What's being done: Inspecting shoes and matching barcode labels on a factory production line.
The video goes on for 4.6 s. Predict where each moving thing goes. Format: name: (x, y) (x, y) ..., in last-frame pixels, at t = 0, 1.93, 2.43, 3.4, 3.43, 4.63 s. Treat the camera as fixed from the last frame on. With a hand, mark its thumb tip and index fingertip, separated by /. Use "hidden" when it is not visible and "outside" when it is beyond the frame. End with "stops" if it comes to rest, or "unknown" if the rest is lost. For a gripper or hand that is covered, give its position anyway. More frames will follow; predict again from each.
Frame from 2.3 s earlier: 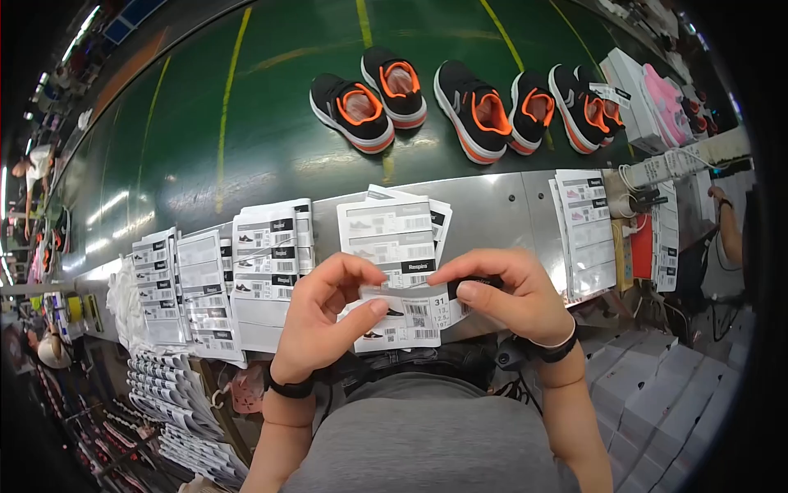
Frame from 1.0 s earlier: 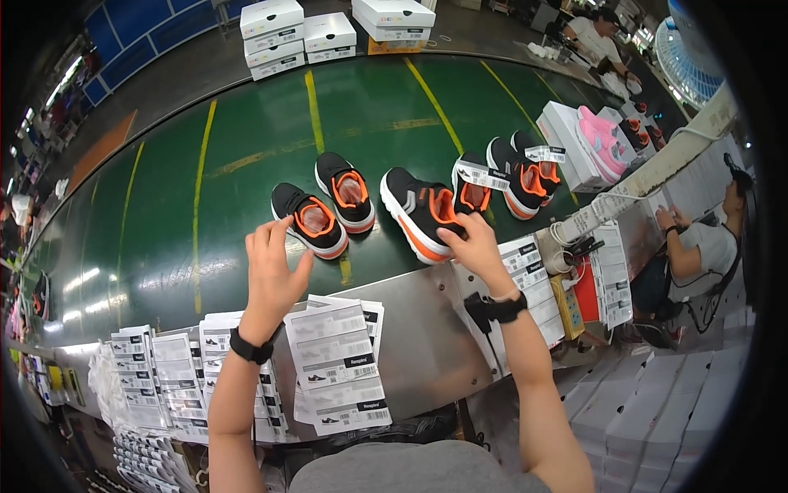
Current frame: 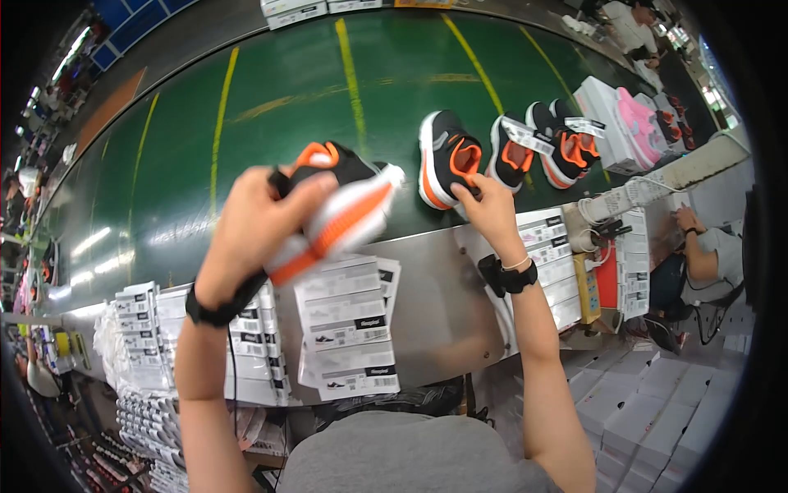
black and orange sneaker: (330, 224) (331, 323) (338, 325) (336, 349) stops
black and orange sneaker: (332, 166) (383, 318) (388, 322) (395, 348) stops
black and orange sneaker: (448, 159) (503, 150) stops
thick stack of label sheets: (252, 345) (252, 345) (252, 345) (238, 331) (237, 335) (222, 331)
left hand: (327, 184)/(326, 190) (332, 281)/(323, 292) (347, 340)/(342, 334) (275, 355)/(247, 334) (272, 356)/(244, 333) (223, 374)/(205, 350)
right hand: (457, 189)/(469, 180) (363, 276)/(369, 282) (383, 347)/(384, 338) (379, 315)/(375, 308) (363, 316)/(359, 309) (258, 287)/(274, 284)

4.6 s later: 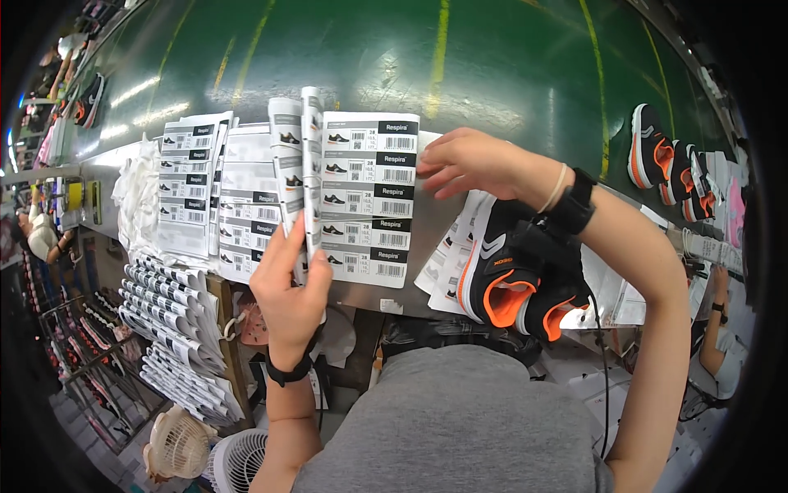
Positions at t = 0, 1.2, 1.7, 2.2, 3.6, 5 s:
black and orange sneaker: (496, 265) (496, 265) (496, 265) (496, 265) (531, 248) (567, 197)
black and orange sneaker: (554, 296) (554, 296) (554, 296) (554, 296) (565, 261) (637, 245)
size 28 barcode label: hidden (705, 237) (738, 319) (722, 231) (599, 223) hidden
thick stack of label sheets: (351, 197) (527, 190) (434, 201) (356, 202) stops
left hand: (319, 258)/(305, 217) (476, 294)/(481, 267) (421, 263)/(409, 246) (269, 227)/(238, 189) (518, 278)/(533, 263) (514, 215)/(553, 209)
right hand: (418, 155)/(420, 159) (668, 204)/(666, 159) (619, 241)/(644, 227) (650, 282)/(667, 258) (561, 294)/(581, 257) (663, 267)/(649, 220)

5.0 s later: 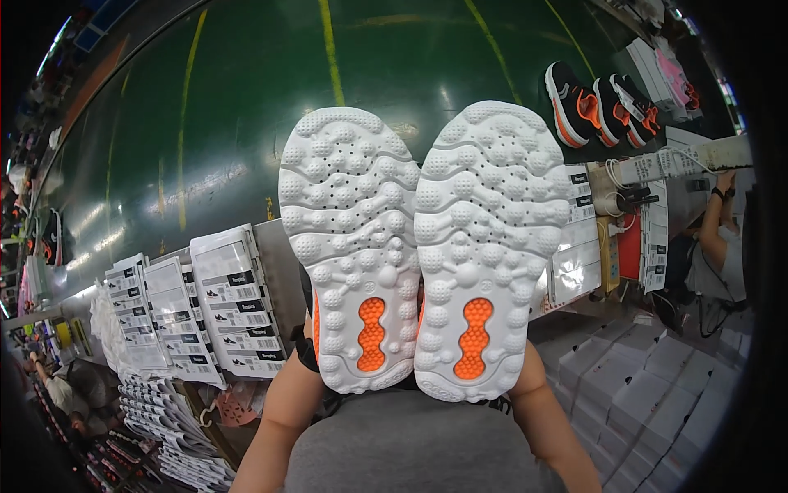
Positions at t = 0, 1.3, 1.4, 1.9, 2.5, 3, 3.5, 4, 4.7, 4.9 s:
black and orange sneaker: (353, 246) (493, 121) stops
black and orange sneaker: (485, 246) (539, 121) stops
size 28 barcode label: hidden (494, 87) (496, 88) (537, 91) stops
banded stack of label sheets: (179, 317) (179, 317) (179, 317) (180, 310) (195, 314) (177, 332) (196, 332) (197, 298) (296, 260) (320, 246)
banded stack of size 31 label sheets: hidden hidden hidden hidden (269, 250) (269, 248) (241, 291) (307, 268) (364, 285) (394, 276)
left hand: (317, 282)/(366, 254) (291, 331)/(279, 293) (223, 332)/(200, 314) (216, 342)/(194, 334) (201, 338)/(166, 330) (180, 365)/(165, 352) (198, 367)/(192, 337) (199, 340)/(194, 312) (320, 320)/(324, 301) (363, 305)/(370, 293)
right hand: (541, 252)/(523, 196) (502, 81)/(509, 80) (509, 84)/(525, 77) (467, 134)/(467, 112) (270, 274)/(267, 261) (259, 272)/(264, 260) (221, 276)/(233, 267) (338, 256)/(328, 220) (442, 276)/(424, 265) (460, 254)/(459, 231)

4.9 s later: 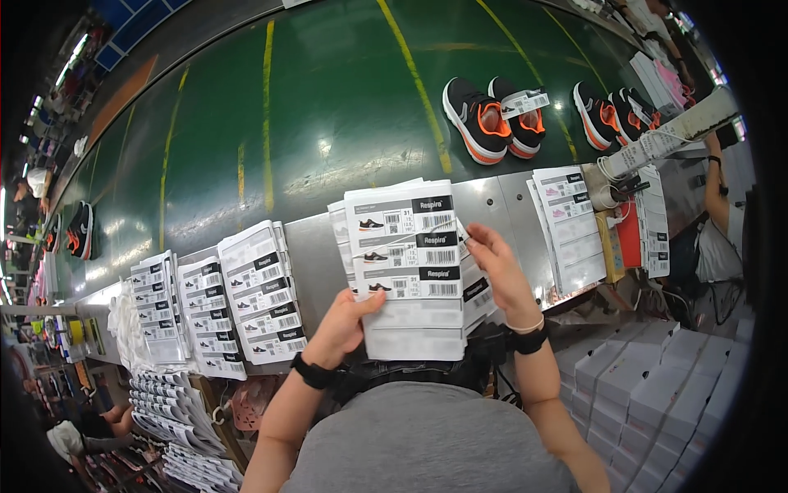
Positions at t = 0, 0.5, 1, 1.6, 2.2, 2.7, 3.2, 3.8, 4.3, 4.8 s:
banded stack of size 31 label sheets: (409, 271) (336, 291) (345, 279) (349, 278) (346, 275) (350, 288) (332, 281) (326, 262) stops
partly used stack of label sheets: hidden (428, 267) (429, 268) (448, 266) (434, 261) (430, 265) (430, 265) (423, 269) (433, 264) (552, 284)
left hand: (380, 294)/(387, 285) (315, 306)/(296, 290) (307, 303)/(292, 282) (271, 311)/(246, 284) (354, 308)/(341, 275) (308, 246)/(300, 250) (284, 256)/(292, 264) (409, 321)/(394, 323) (402, 306)/(394, 319) outside
right hand: (467, 246)/(466, 230) (461, 280)/(488, 250) (452, 286)/(481, 269) (484, 273)/(499, 262) (463, 269)/(473, 234) (336, 289)/(330, 268) (363, 357)/(346, 333) (414, 292)/(418, 287) (413, 233)/(414, 225) (478, 226)/(487, 199)

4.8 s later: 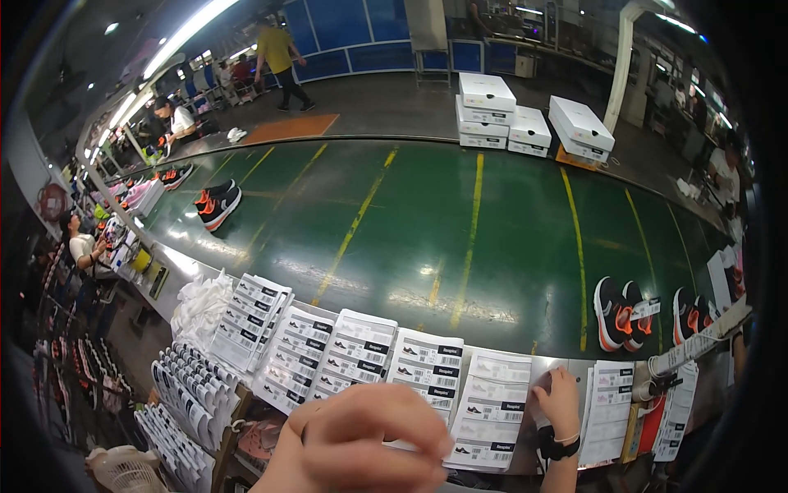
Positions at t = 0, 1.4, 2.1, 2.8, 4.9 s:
left hand: (442, 470)/(438, 461) outside unknown
right hand: (539, 393)/(554, 374) (529, 390)/(549, 375) stops

